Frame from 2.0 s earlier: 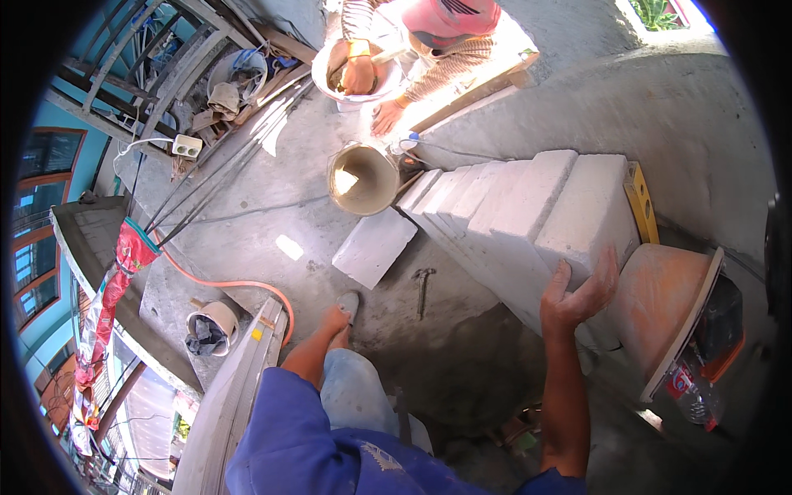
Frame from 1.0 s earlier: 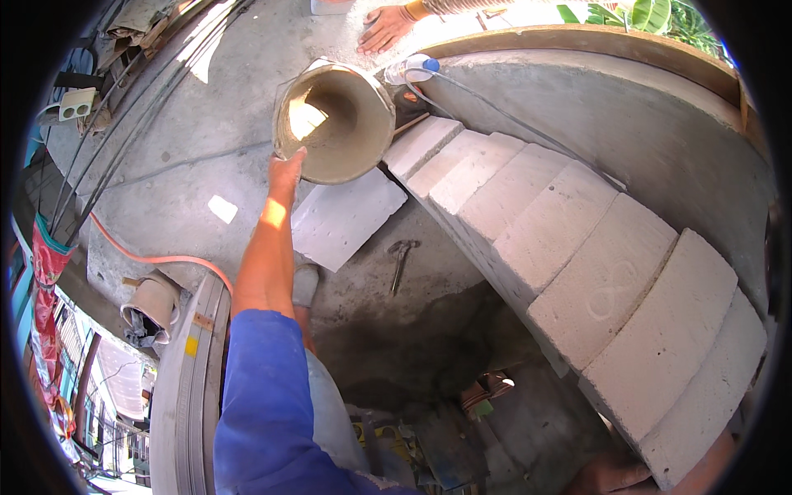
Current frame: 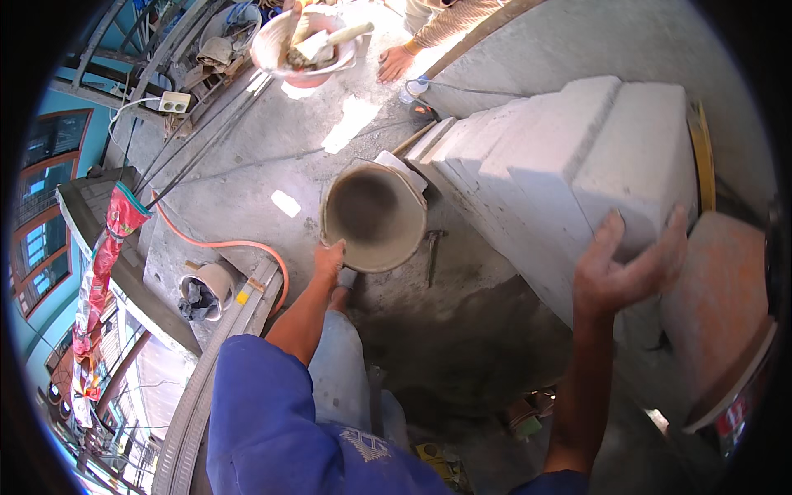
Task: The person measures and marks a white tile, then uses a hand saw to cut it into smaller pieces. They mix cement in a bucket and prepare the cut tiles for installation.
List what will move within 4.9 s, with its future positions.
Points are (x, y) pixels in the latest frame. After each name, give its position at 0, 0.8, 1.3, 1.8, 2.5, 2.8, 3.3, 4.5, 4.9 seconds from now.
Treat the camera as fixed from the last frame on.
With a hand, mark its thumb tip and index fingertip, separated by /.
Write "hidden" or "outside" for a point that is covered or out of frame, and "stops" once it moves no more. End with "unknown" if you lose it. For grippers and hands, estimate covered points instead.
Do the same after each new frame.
cement-stained bucket: (374, 217) (442, 422) (459, 377) (479, 335) (470, 331) stops
cement-stained bucket: hidden (424, 403) (441, 363) (439, 376) (433, 373) stops
orange bucket with trowel: (306, 47) (306, 47) (306, 47) (306, 47) (306, 47) (306, 47) (306, 47) (329, 342) (338, 348)
wooden-handled hoe: hidden (493, 420) (493, 420) (493, 420) (493, 420) (493, 420) (493, 420) (493, 420) (461, 414)
left hand: (345, 240)/(340, 234) (422, 398)/(419, 385) (441, 350)/(447, 344) (461, 317)/(456, 315) (388, 358)/(381, 352) (338, 345)/(324, 341) (273, 240)/(268, 243) (304, 354)/(300, 358) (404, 378)/(400, 368)
right hand: (622, 217)/(682, 209) (437, 418)/(440, 417) (442, 387)/(441, 388) (436, 393)/(433, 392) (448, 412)/(443, 408) (442, 426)/(437, 423) (409, 426)/(400, 429) (487, 444)/(481, 438) (465, 403)/(461, 403)

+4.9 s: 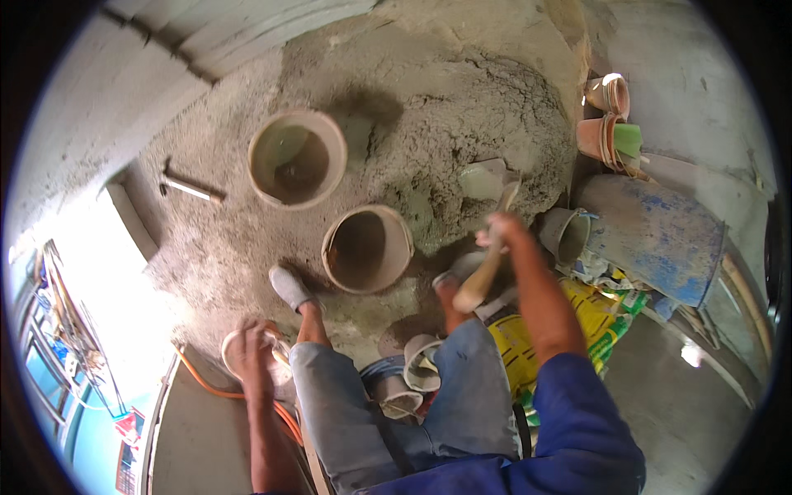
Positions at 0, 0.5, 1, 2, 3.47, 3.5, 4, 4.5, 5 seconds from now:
wooden-handled hoe: (491, 241) (510, 213) (509, 192) (528, 236) (523, 252) (529, 250) (571, 262) (324, 269) (485, 168)
left hand: (256, 331)/(255, 319) (468, 344)/(455, 325) (510, 301)/(489, 277) (600, 458)/(529, 363) (521, 335)/(502, 312) (531, 335)/(513, 306) (613, 374)/(575, 341) (293, 440)/(290, 429) (469, 299)/(449, 281)
right hand: (487, 217)/(490, 220) (504, 208)/(505, 207) (478, 170)/(480, 174) (428, 153)/(436, 157) (504, 220)/(506, 225) (507, 218)/(509, 223) (510, 209)/(514, 215) (306, 249)/(313, 251) (464, 127)/(472, 134)

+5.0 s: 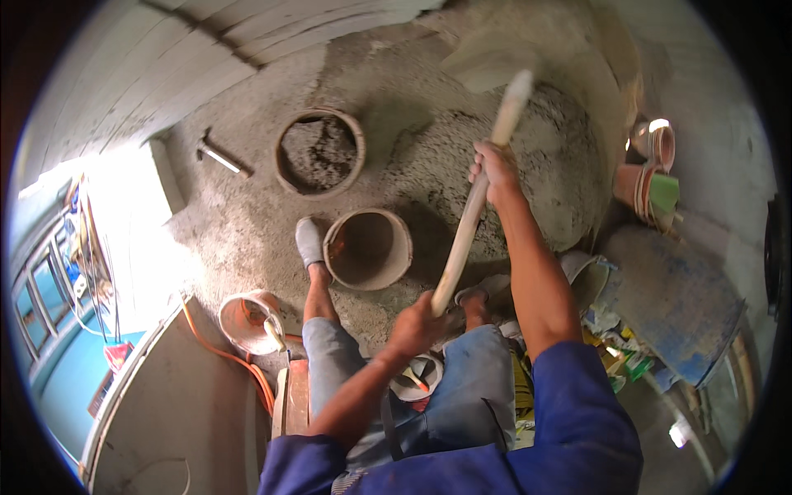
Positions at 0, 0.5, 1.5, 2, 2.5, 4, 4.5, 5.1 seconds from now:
wooden-handled hoe: (479, 192) (513, 215) (529, 287) (359, 343) (447, 253) (350, 343) (493, 289) (485, 316)
left hand: (449, 318)/(434, 296) (477, 325)/(469, 316) (527, 405)/(502, 379) (235, 435)/(238, 432) (367, 366)/(360, 345) (227, 439)/(226, 431) (394, 365)/(391, 349) (460, 429)/(446, 388)
right hand: (473, 148)/(481, 156) (500, 183)/(506, 185) (491, 227)/(489, 230) (385, 285)/(388, 289) (472, 187)/(475, 195) (371, 292)/(372, 296) (526, 241)/(526, 248) (475, 269)/(477, 277)

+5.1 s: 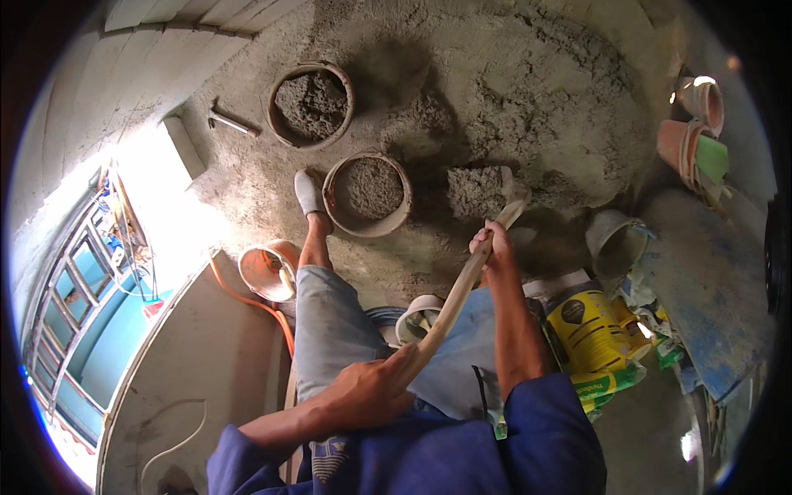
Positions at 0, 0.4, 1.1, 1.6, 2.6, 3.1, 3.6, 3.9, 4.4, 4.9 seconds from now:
cement-stained bucket: (311, 106) (311, 106) (311, 106) (311, 106) (308, 105) (266, 134) (144, 264) (121, 299) (92, 280) (99, 224)
cement-stained bucket: (368, 194) (368, 194) (368, 194) (368, 194) (368, 194) (366, 200) (393, 170) (335, 126) (217, 117) (139, 169)
wooden-handled hoe: (468, 275) (311, 303) (333, 306) (456, 227) (518, 159) (518, 159) hidden hidden hidden hidden
left hand: (413, 399)/(410, 350) (212, 380)/(216, 361) (254, 423)/(262, 395) (368, 321)/(368, 304) (285, 88)/(275, 88) (268, 128)/(276, 138) (131, 261)/(146, 258) (102, 289)/(113, 287) (79, 277)/(85, 275) (86, 215)/(91, 216)
right hand: (486, 219)/(488, 229) (390, 244)/(389, 254) (403, 236)/(403, 247) (497, 174)/(497, 184) (379, 188)/(392, 193) (378, 217)/(397, 227) (428, 132)/(436, 156) (357, 71)/(364, 102) (213, 73)/(214, 94) (123, 151)/(122, 169)

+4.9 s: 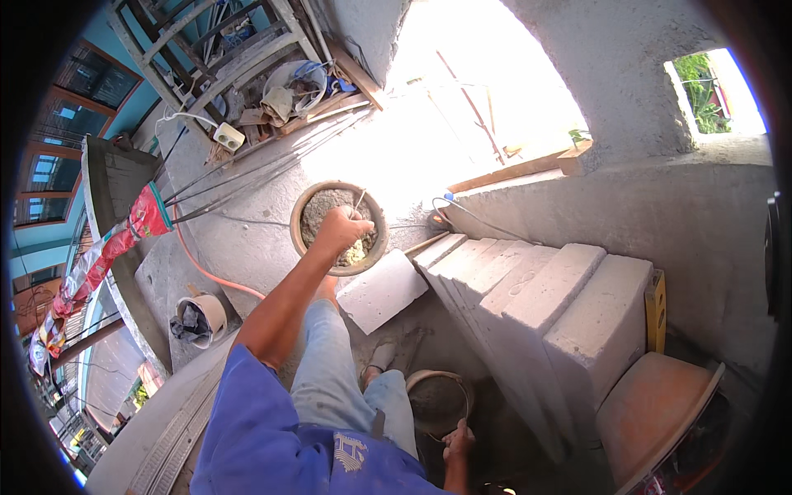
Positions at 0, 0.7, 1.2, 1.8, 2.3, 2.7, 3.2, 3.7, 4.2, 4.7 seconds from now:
cement-stained bucket: (338, 228) (408, 115) (413, 109) (413, 109) (413, 109) (413, 109) hidden hidden hidden hidden
cement-stained bucket: (437, 403) (383, 309) (382, 202) (398, 167) (399, 165) (399, 165) (399, 165) hidden hidden hidden
white block: (381, 291) (381, 291) (381, 291) (381, 291) (381, 291) (381, 291) (381, 291) (378, 293) (364, 315) (360, 319)
left hand: (369, 225)/(361, 226) (420, 119)/(414, 114) (342, 181)/(332, 170) (339, 307)/(324, 283) (367, 357)/(347, 335) (379, 430)/(360, 415) (369, 438)/(354, 429) (345, 323)/(356, 326) (317, 330)/(329, 330) (316, 325)/(319, 326)
right hand: (464, 419)/(456, 433) (395, 351)/(388, 365) (386, 219)/(382, 233) (401, 168)/(404, 167) (386, 315)/(390, 311) (367, 464)/(360, 460) outside (398, 264)/(411, 252) (399, 287)/(402, 288) (407, 303)/(397, 311)

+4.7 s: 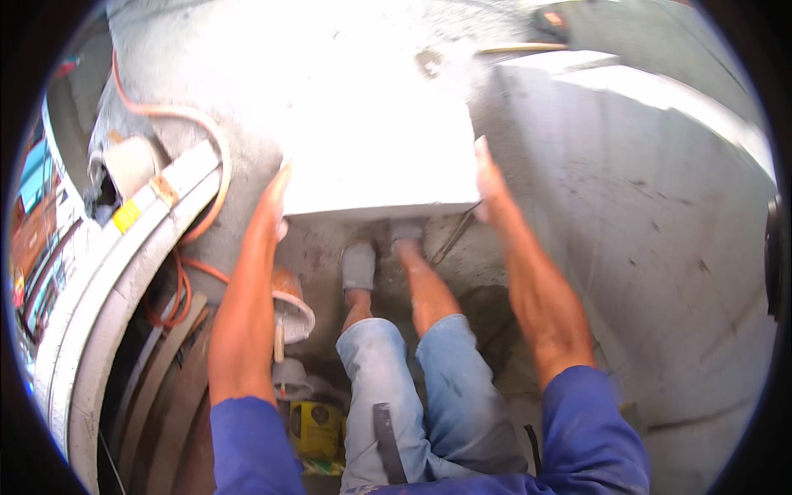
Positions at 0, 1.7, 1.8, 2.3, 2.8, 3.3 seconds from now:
white block: (380, 155) (603, 441) (602, 443) (593, 439) (606, 445) (653, 410)
yellow-handled hand saw: hidden (621, 409) (621, 409) (608, 374) (618, 434) (626, 423)
left hand: (287, 163)/(298, 167) (630, 427)/(634, 406) (628, 429)/(637, 408) (632, 362)/(644, 347) (639, 428)/(650, 417) (642, 424)/(653, 409)
right hand: (481, 138)/(452, 151) (556, 446)/(558, 432) (555, 445)/(556, 431) (550, 442)/(553, 429) (569, 440)/(570, 425) (592, 415)/(588, 401)

